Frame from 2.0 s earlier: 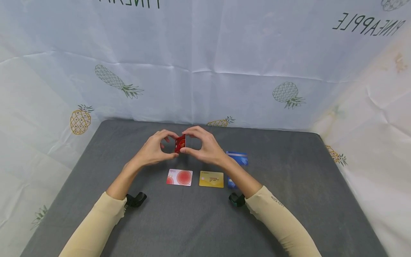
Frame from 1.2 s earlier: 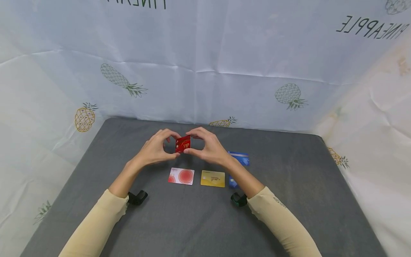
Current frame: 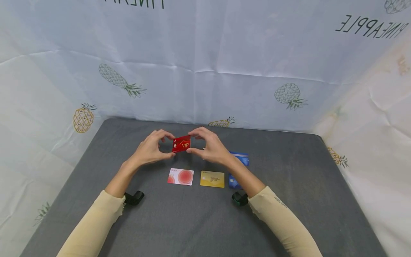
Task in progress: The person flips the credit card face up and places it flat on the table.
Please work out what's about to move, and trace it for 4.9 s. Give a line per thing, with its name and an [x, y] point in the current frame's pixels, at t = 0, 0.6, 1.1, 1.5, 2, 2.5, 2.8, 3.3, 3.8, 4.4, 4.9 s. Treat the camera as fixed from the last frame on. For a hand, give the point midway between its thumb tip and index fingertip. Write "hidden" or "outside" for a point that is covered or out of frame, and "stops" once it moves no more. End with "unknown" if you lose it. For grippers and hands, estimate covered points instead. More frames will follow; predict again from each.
red VIP card: [182, 144] [183, 144] [183, 146] [183, 148] [184, 150] [184, 151] [184, 153] [184, 154] [184, 153] [189, 154] [189, 154]
left hand: [172, 147] [173, 148] [172, 149] [171, 150] [172, 151] [172, 152] [172, 153] [172, 153] [172, 153] [180, 152] [192, 152]
right hand: [187, 143] [187, 143] [189, 147] [190, 148] [191, 152] [191, 154] [191, 155] [191, 155] [191, 155] [195, 153] [203, 152]

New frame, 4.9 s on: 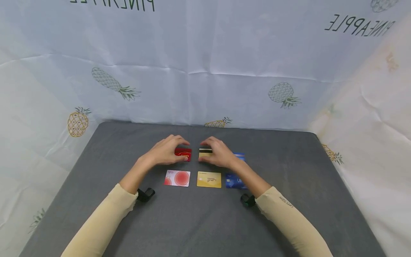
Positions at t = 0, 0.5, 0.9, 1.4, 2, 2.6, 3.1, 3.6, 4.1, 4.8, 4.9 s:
left hand: [187, 153] [198, 154] [201, 155] [201, 156] [201, 156] [200, 156] [200, 156] [201, 155] [201, 154] [199, 151] [199, 151]
right hand: [199, 153] [207, 153] [212, 154] [216, 156] [218, 156] [219, 156] [218, 156] [218, 155] [218, 153] stops

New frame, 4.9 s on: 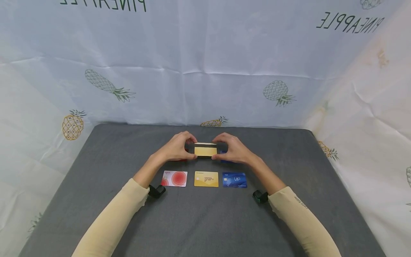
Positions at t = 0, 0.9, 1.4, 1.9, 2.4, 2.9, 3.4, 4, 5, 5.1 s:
left hand: [196, 150] [196, 147] [197, 146] [200, 143] [201, 143] stops
right hand: [212, 151] [210, 150] [209, 149] [208, 149] [207, 149] [211, 144] [211, 139] [208, 138] [204, 143] [204, 142]

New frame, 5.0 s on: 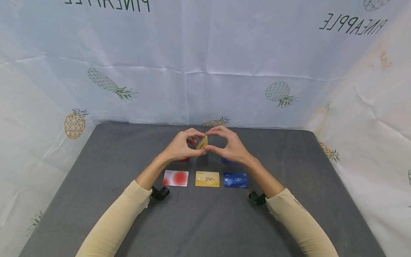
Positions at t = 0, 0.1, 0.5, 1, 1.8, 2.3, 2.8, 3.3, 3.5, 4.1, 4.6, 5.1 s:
gold credit card: [202, 143] [203, 143] [203, 143] [203, 142] [204, 142] [204, 142] [204, 145] [204, 149] [204, 150] [204, 153] stops
left hand: [204, 145] [204, 145] [203, 145] [202, 146] [200, 146] [198, 147] [197, 149] [197, 152] [197, 153] [197, 156] stops
right hand: [205, 143] [205, 142] [205, 141] [205, 141] [208, 139] [209, 139] [212, 143] [212, 148] [212, 151] [211, 155] stops

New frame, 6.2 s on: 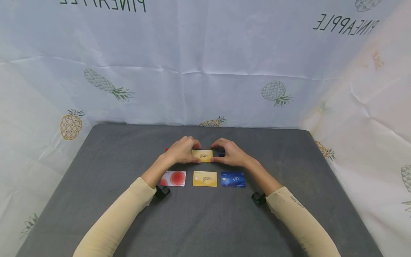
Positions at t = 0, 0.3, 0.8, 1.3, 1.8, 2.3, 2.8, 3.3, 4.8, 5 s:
blue credit card: [222, 153] [222, 153] [222, 153] [222, 153] [232, 157] [233, 156] [233, 155] [235, 150] [238, 152] [240, 150]
left hand: [200, 156] [205, 155] [214, 157] [221, 158] [223, 158] [223, 158] [223, 156] [224, 152] [225, 149] [226, 148]
right hand: [211, 155] [215, 154] [224, 154] [232, 156] [237, 159] [238, 159] [238, 157] [240, 153] [237, 152] [237, 151]

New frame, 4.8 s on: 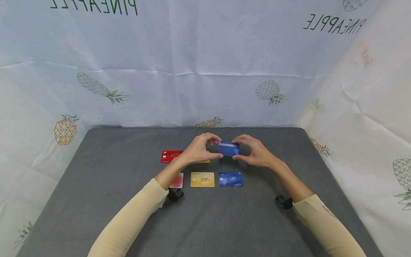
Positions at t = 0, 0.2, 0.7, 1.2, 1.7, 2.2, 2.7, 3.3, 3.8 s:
right hand: [233, 152] [233, 151] [232, 150] [232, 151] [231, 151] [233, 147] [236, 142] [234, 141] [228, 143]

